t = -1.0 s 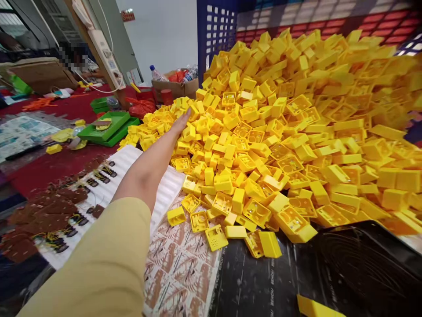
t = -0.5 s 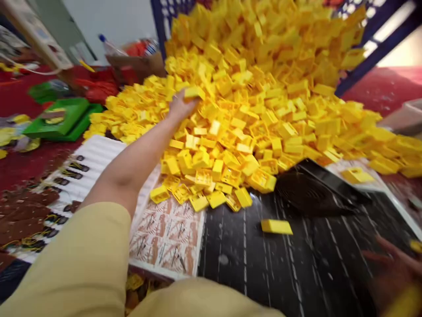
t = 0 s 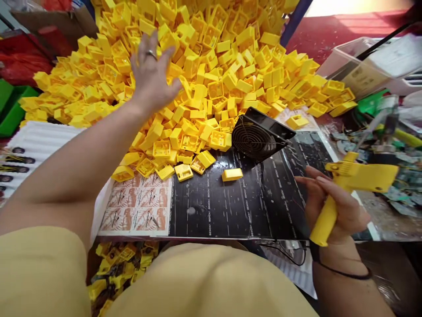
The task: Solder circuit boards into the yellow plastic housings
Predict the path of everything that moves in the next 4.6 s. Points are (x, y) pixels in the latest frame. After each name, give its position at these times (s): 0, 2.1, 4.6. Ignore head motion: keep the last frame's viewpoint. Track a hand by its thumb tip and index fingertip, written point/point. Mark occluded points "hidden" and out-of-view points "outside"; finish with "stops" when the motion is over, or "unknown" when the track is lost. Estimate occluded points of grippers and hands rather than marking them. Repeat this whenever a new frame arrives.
pile of brown wired circuit boards: (7, 172) (7, 172) outside
yellow plastic housing: hidden (185, 215) (198, 215)
left hand: (185, 84)/(179, 60) (197, 229)/(199, 211) outside/(13, 175)

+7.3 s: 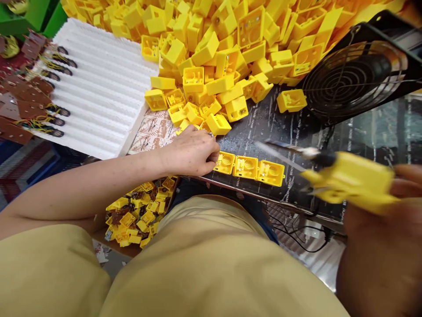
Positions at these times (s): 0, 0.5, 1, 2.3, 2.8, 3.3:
yellow soldering gun: (301, 189) (326, 181) (277, 190) (298, 185) (296, 192) (296, 193)
left hand: (212, 160)/(208, 164) (212, 154)/(212, 156) (212, 154)/(210, 155) (210, 162)/(210, 164) (211, 156)/(210, 162) (210, 161)/(209, 166)

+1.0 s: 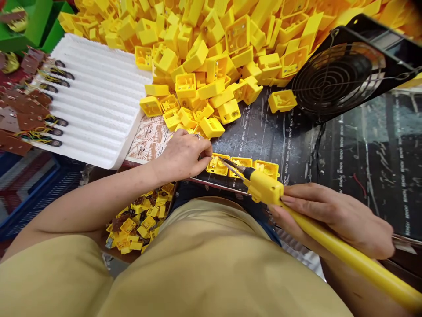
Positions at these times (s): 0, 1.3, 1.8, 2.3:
yellow soldering gun: (269, 189) (288, 184) (286, 190) (285, 192)
left hand: (207, 156)/(205, 158) (205, 164)/(205, 167) (205, 159)/(205, 165) (206, 164)/(204, 169)
right hand: (276, 206)/(279, 202) (293, 197)/(309, 169) (299, 206)/(314, 179) (290, 207)/(303, 180)

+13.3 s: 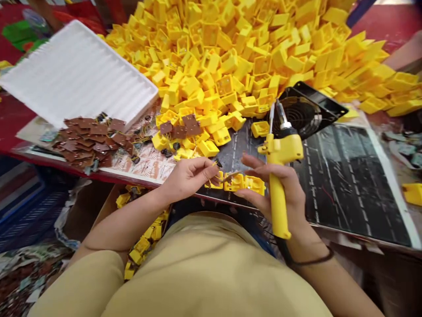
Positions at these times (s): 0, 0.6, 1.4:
yellow soldering gun: (280, 157) (284, 196) (255, 170)
small brown circuit board: (223, 175) (230, 197) hidden
left hand: (226, 168)/(217, 179) (245, 203)/(244, 204) (199, 177)/(199, 179)
right hand: (235, 191)/(251, 175) (254, 215)/(241, 218) (233, 194)/(236, 179)

